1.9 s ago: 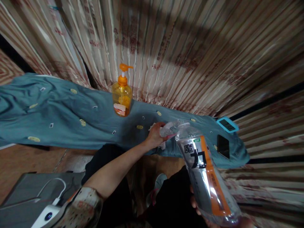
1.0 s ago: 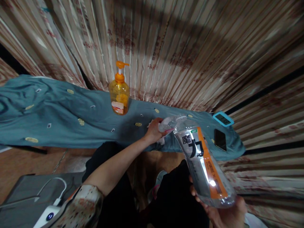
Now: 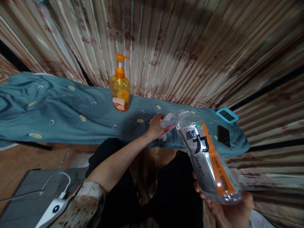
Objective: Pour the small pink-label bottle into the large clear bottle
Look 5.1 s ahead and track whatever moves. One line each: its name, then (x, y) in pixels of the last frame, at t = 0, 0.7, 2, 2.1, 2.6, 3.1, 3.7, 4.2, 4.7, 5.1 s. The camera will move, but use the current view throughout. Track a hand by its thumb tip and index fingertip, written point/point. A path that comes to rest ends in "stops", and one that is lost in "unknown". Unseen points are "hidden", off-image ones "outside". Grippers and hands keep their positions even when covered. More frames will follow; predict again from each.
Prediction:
right hand: (243, 190)/(207, 163) (243, 188)/(210, 164) (245, 190)/(210, 165) (245, 188)/(212, 164) (243, 189)/(210, 164) (245, 187)/(214, 168) (245, 186)/(214, 169) (244, 186)/(214, 168) stops

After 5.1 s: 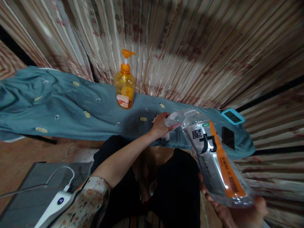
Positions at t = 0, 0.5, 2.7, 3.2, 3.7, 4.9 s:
large clear bottle with silver and orange label: (217, 160) (217, 160) (217, 160) (208, 139) (215, 159) (219, 162)
small clear bottle with pink label: (173, 120) (173, 120) (169, 125) (169, 125) (173, 121) (174, 122)
right hand: (250, 196)/(217, 169) (255, 195)/(219, 170) (255, 188)/(216, 166) (249, 189)/(214, 162) (253, 193)/(217, 166) (262, 196)/(219, 176)

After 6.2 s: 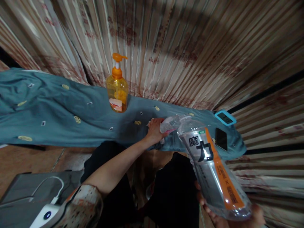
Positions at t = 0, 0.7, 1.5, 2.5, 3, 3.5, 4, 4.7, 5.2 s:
right hand: (251, 204)/(211, 176) (249, 202)/(210, 179) (248, 201)/(208, 171) (248, 204)/(209, 173) (251, 208)/(208, 176) (252, 210)/(211, 176) (245, 209)/(209, 177) (249, 208)/(216, 178) (252, 200)/(212, 173)

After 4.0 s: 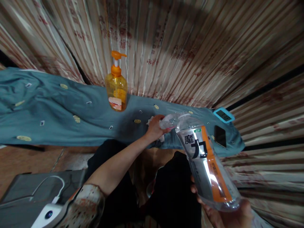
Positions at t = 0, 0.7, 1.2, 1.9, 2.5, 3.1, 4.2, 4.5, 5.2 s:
large clear bottle with silver and orange label: (208, 163) (211, 164) (212, 162) (211, 162) (212, 162) (212, 161) stops
right hand: (242, 199)/(207, 172) (246, 198)/(214, 172) (249, 191)/(211, 168) (257, 213)/(212, 174) (250, 204)/(212, 171) (256, 198)/(215, 168) (256, 195)/(217, 168) stops

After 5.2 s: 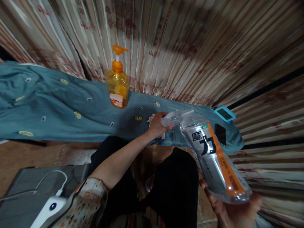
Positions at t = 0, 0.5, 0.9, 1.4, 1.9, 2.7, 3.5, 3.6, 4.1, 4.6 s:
right hand: (254, 191)/(218, 166) (252, 193)/(216, 166) (252, 194)/(217, 165) (252, 196)/(216, 168) (248, 192)/(216, 167) (249, 194)/(216, 163) (254, 193)/(220, 165) (253, 194)/(217, 166) (251, 195)/(218, 167) (254, 194)/(217, 164)

